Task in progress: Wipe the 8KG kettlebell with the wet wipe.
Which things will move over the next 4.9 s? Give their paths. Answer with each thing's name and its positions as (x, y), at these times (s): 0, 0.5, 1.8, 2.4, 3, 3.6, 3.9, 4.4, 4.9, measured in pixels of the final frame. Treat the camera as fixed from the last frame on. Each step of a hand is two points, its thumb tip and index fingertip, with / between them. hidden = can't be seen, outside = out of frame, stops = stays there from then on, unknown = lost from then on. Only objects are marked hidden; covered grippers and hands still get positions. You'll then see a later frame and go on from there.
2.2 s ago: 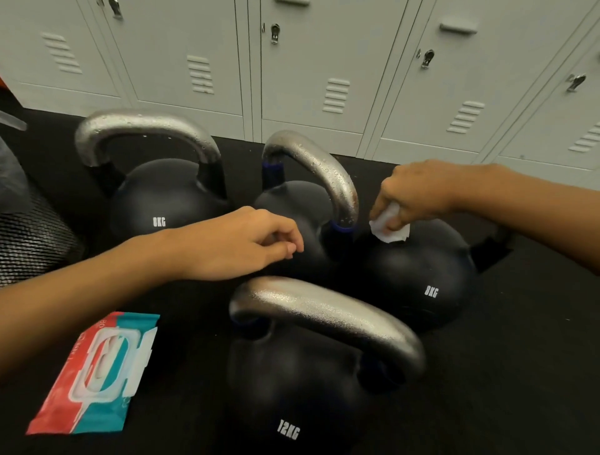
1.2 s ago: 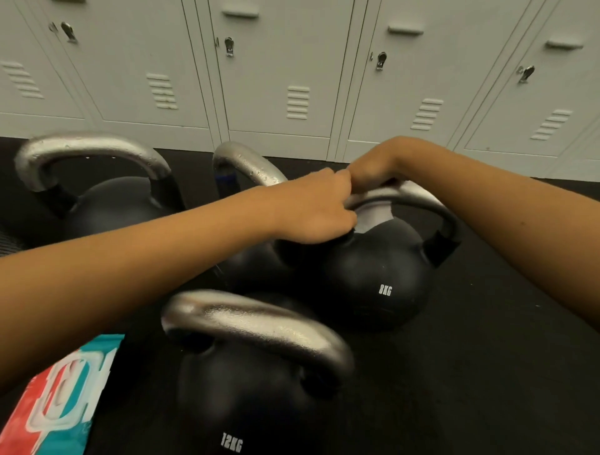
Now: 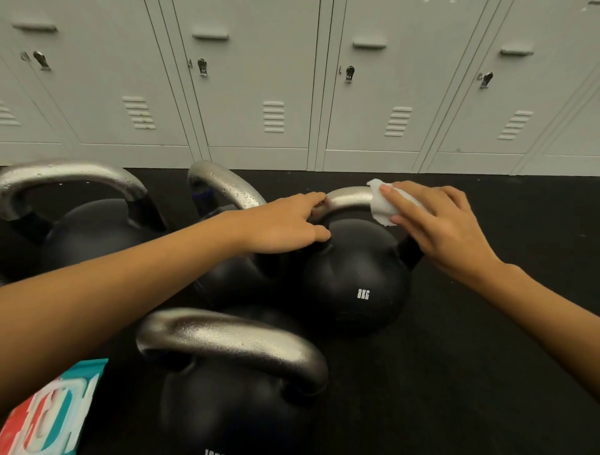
white wet wipe: (389, 203) (318, 209) (330, 242) (327, 243) (323, 262) (328, 245) (327, 258) (395, 169) (392, 189)
left hand: (331, 234)/(328, 197) (296, 210)/(306, 179) (321, 228)/(336, 201) (325, 226)/(337, 199) (329, 227)/(339, 202) (328, 225)/(340, 198) (332, 224)/(343, 201) (371, 161)/(376, 176) (389, 179)/(391, 172)
right hand: (396, 214)/(386, 182) (340, 217)/(311, 209) (339, 260)/(331, 224) (328, 239)/(318, 226) (328, 273)/(308, 263) (330, 238)/(321, 240) (333, 267)/(315, 252) (404, 179)/(390, 163) (405, 170)/(412, 155)

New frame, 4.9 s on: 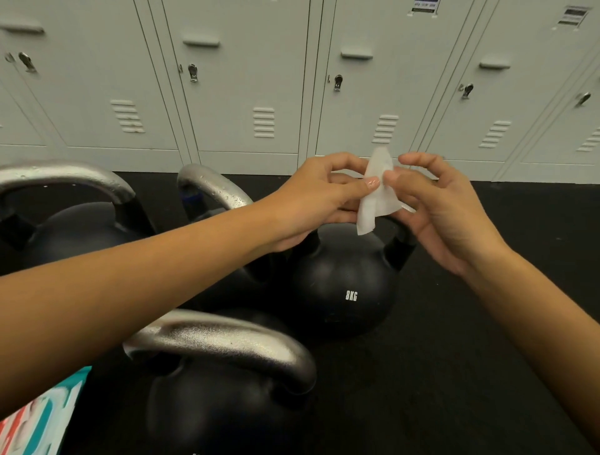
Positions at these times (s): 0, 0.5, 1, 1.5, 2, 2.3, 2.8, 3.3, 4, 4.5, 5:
white wet wipe: (378, 192) (370, 180) (335, 197) (301, 238) (374, 205) (329, 208) (363, 196) (337, 221) (328, 209) (315, 211) (335, 215)
left hand: (374, 183)/(377, 176) (348, 168)/(334, 154) (309, 180)/(314, 180) (267, 210)/(275, 214) (297, 226)/(306, 222) (297, 229)/(311, 225) (307, 231)/(315, 230) (301, 231)/(312, 225) (302, 244)/(310, 234) (310, 246)/(307, 238) (301, 264)/(299, 274)
right hand: (389, 174)/(396, 160) (398, 167)/(411, 147) (345, 194)/(332, 179) (296, 232)/(280, 220) (369, 220)/(356, 189) (336, 210)/(319, 185) (353, 200)/(352, 208) (310, 192)/(333, 221) (333, 198)/(323, 198) (315, 210)/(301, 199) (308, 198)/(325, 214)

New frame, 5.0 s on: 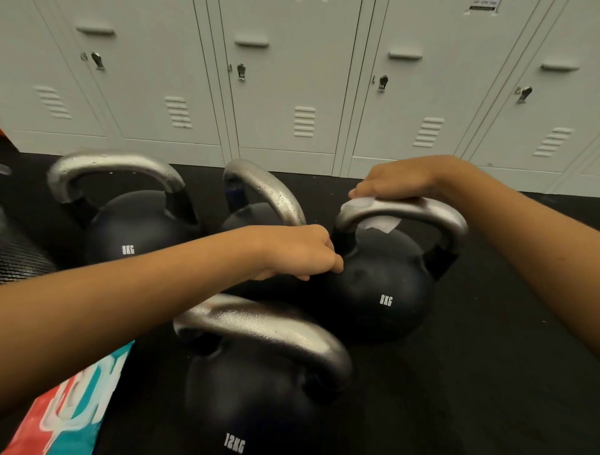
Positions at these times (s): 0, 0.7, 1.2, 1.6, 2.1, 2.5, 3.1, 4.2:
white wet wipe: (375, 217) (359, 220) (414, 223) (386, 204) (424, 218) (444, 215) (424, 207) (454, 253)
left hand: (339, 263)/(336, 273) (360, 259)/(348, 250) (360, 250)/(353, 243) (361, 250)/(353, 244) (360, 252)/(350, 243) (364, 247)/(346, 233) (381, 223)/(372, 178) (384, 219)/(385, 178)
right hand: (350, 198)/(364, 216) (332, 208)/(342, 227) (411, 193)/(412, 218) (395, 203)/(382, 191) (426, 190)/(429, 216) (452, 199)/(425, 215) (437, 195)/(430, 217) (449, 263)/(464, 233)

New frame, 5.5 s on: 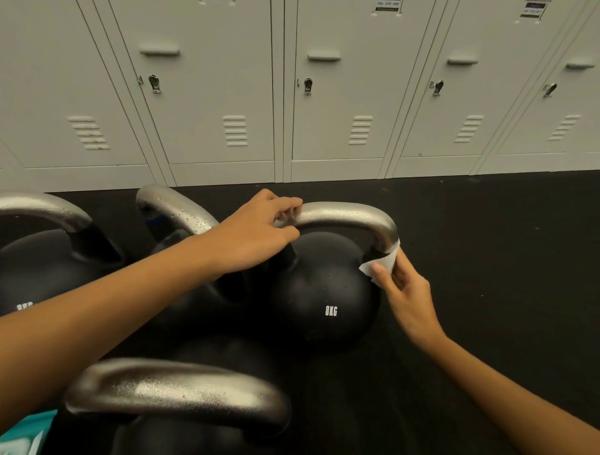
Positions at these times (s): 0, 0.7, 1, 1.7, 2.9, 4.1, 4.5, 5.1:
white wet wipe: (381, 264) (309, 216) (336, 220) (340, 222) (277, 227) hidden (306, 224) (319, 226)
left hand: (298, 226)/(309, 199) (283, 174)/(303, 152) (343, 202)/(348, 188) (343, 197)/(336, 198) (258, 229)/(267, 219) (326, 188)/(329, 211) (301, 194)/(300, 210) (323, 190)/(320, 218)
right hand: (373, 266)/(374, 241) (297, 235)/(291, 179) (377, 187)/(370, 178) (367, 194)/(350, 209) (371, 193)/(358, 216) (370, 195)/(362, 220) (369, 194)/(362, 219) (387, 186)/(369, 200)

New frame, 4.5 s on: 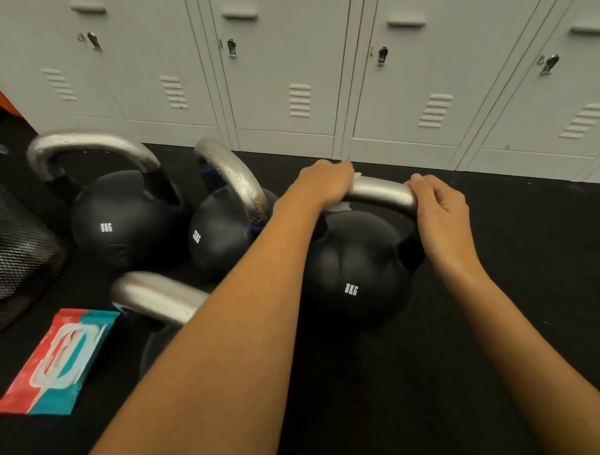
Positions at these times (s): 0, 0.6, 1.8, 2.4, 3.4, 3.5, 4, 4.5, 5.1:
white wet wipe: (343, 199) (354, 202) (357, 200) (369, 205) (411, 223) (405, 216) (375, 192) (368, 191) (358, 189)
left hand: (343, 166)/(340, 183) (366, 164)/(357, 194) (322, 178)/(322, 191) (335, 195)/(328, 197) (335, 191)/(332, 192) (335, 192)/(332, 191) (317, 194)/(322, 171) (280, 148)/(283, 136) (292, 160)/(298, 154)
right hand: (416, 175)/(403, 202) (441, 170)/(416, 183) (336, 164)/(332, 196) (351, 168)/(355, 198) (412, 184)/(407, 225) (394, 177)/(390, 213) (376, 183)/(366, 176) (294, 212)/(298, 206) (351, 172)/(358, 197)

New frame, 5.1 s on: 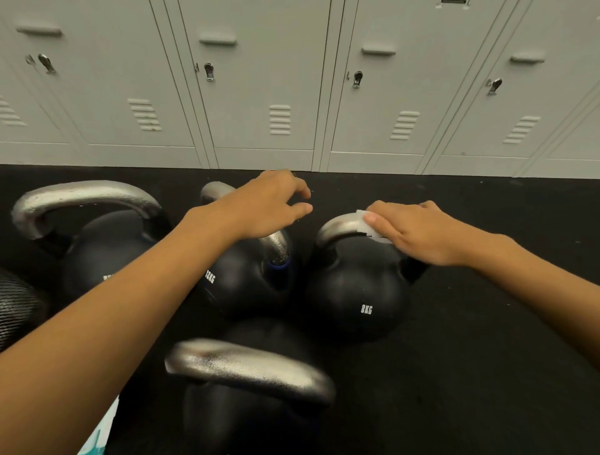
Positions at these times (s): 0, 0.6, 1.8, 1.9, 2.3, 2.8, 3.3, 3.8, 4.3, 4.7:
white wet wipe: (371, 226) (392, 240) (428, 239) (418, 229) (427, 265) (413, 245) (421, 274) (424, 240) (425, 243) (430, 256)
left hand: (312, 205)/(310, 195) (329, 239)/(326, 211) (340, 234)/(335, 221) (340, 234)/(333, 221) (340, 234)/(335, 222) (340, 235)/(334, 222) (341, 234)/(334, 223) (341, 234)/(336, 222) (341, 228)/(334, 221) (342, 228)/(332, 222)
right hand: (366, 214)/(368, 231) (372, 205)/(375, 233) (431, 242)/(433, 217) (431, 229)/(416, 209) (438, 248)/(411, 239) (426, 224)/(408, 235) (429, 268)/(417, 254) (413, 253)/(440, 223) (413, 254)/(433, 223) (452, 241)/(408, 243)

